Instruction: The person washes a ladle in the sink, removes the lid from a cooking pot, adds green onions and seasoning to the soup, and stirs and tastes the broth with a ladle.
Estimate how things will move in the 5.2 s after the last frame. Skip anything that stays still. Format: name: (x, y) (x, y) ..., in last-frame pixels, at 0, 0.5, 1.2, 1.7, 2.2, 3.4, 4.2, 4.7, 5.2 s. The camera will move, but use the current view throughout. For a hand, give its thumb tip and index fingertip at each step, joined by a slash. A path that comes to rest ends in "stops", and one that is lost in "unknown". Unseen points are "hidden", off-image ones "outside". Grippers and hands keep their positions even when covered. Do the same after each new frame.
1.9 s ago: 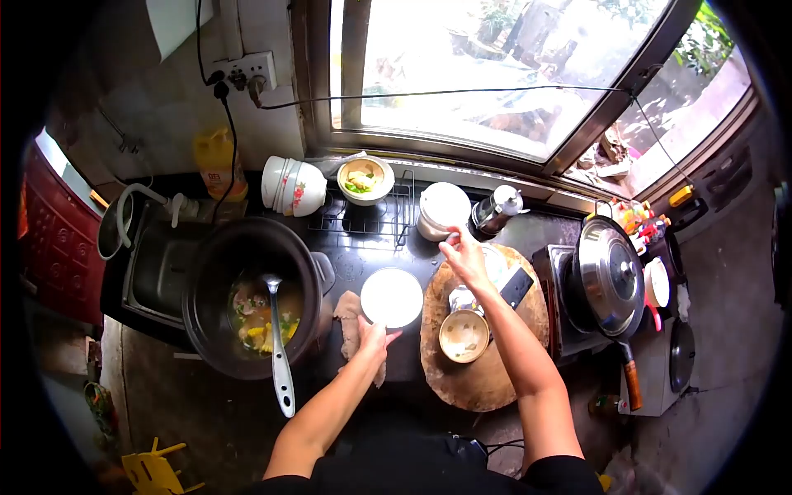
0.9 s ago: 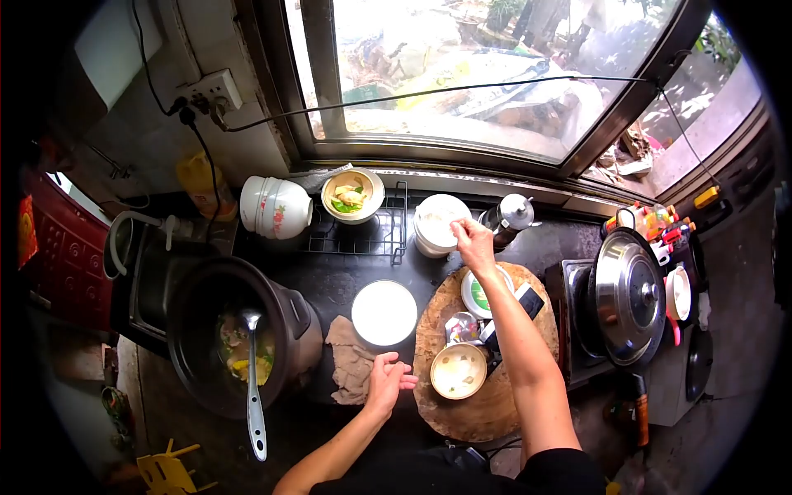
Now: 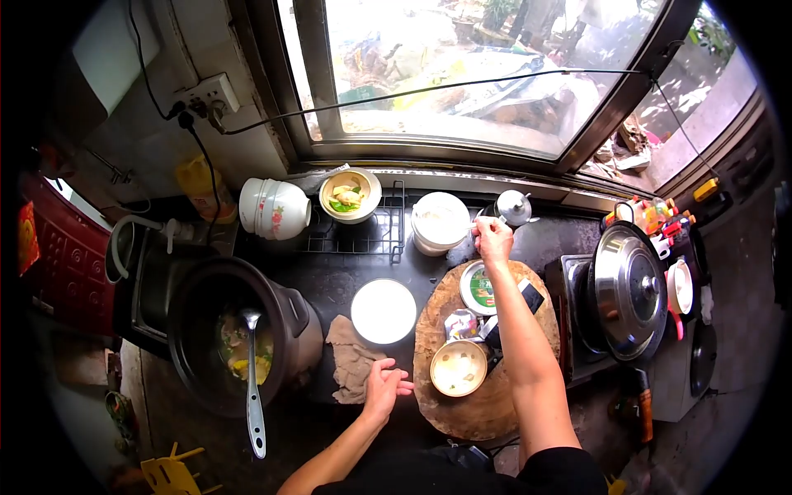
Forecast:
steel ladle with a white handle: (252, 380) (252, 380) (252, 380) (254, 381) (219, 351) (207, 373) (198, 347) (199, 360) (189, 371)
small cream seasoning spoon: (468, 222) (466, 222) (214, 306) (439, 212) hidden hidden hidden hidden hidden
left hand: (398, 370)/(393, 361) (398, 379)/(392, 368) (306, 440)/(314, 436) (265, 450)/(242, 436) (194, 402)/(190, 378) (174, 423)/(172, 407) (166, 377)/(167, 379) (161, 384)/(170, 389) (146, 409)/(152, 408)
right hand: (479, 218)/(476, 223) (489, 217)/(484, 218) (236, 280)/(234, 280) (462, 212)/(458, 210) (419, 248)/(430, 220) (323, 341)/(325, 316) (278, 375)/(273, 352) (262, 381)/(257, 358) (266, 378)/(259, 356)

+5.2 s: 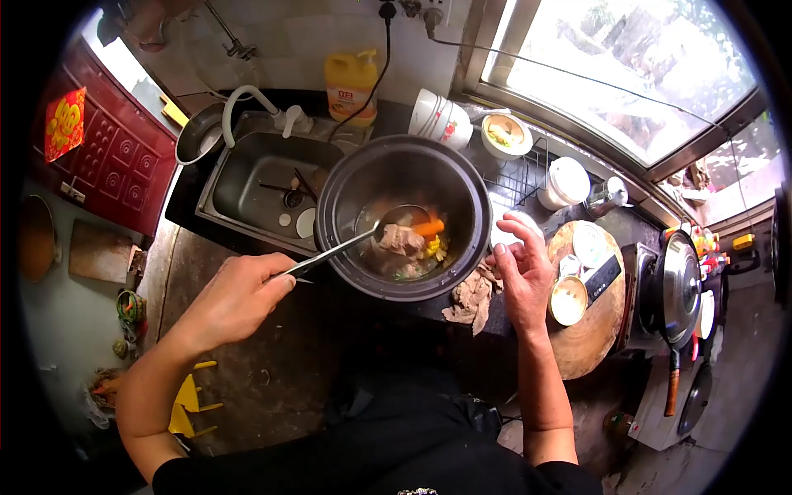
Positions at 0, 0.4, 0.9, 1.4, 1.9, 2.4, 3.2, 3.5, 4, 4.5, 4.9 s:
steel ladle with a white handle: (345, 245) (384, 212) (350, 226) (321, 251) (356, 219) (377, 235) (347, 282) (431, 285) (572, 345) (569, 339) (566, 335)
left hand: (292, 279)/(294, 280) (329, 245)/(358, 221) (293, 254)/(327, 231) (256, 293)/(278, 268) (311, 263)/(328, 237) (325, 283)/(337, 255) (314, 355)/(305, 357) (379, 398)/(376, 402) (542, 373)/(539, 386) (556, 370)/(552, 372) (558, 359)/(554, 361)
right hand: (499, 248)/(503, 224) (487, 247)/(491, 222) (478, 250)/(481, 226) (474, 235)/(477, 211) (502, 264)/(499, 247) (483, 313)/(478, 310) (518, 398)/(512, 391) (526, 404)/(522, 398) (561, 372)/(560, 361) (570, 334)/(563, 326) (575, 311)/(555, 310)

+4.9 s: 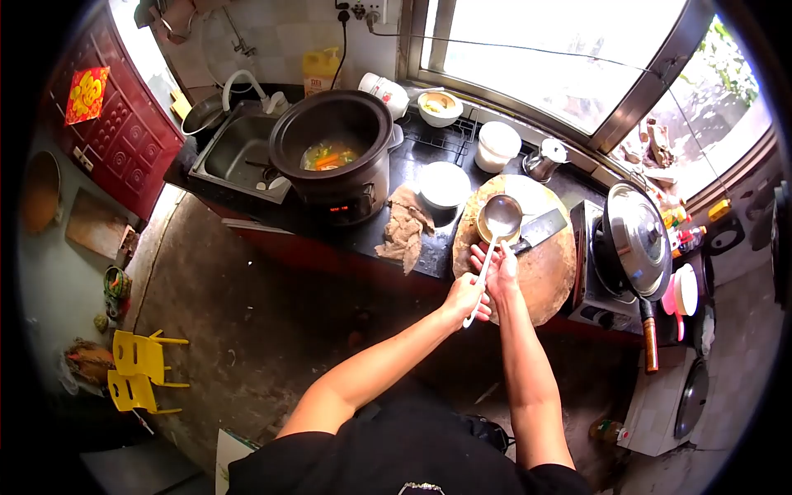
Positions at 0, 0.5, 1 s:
left hand: (484, 281)/(483, 288) (479, 273)/(484, 288) (444, 339)/(442, 349)
right hand: (504, 241)/(485, 244) (506, 263)/(488, 266) (518, 319)/(505, 325)

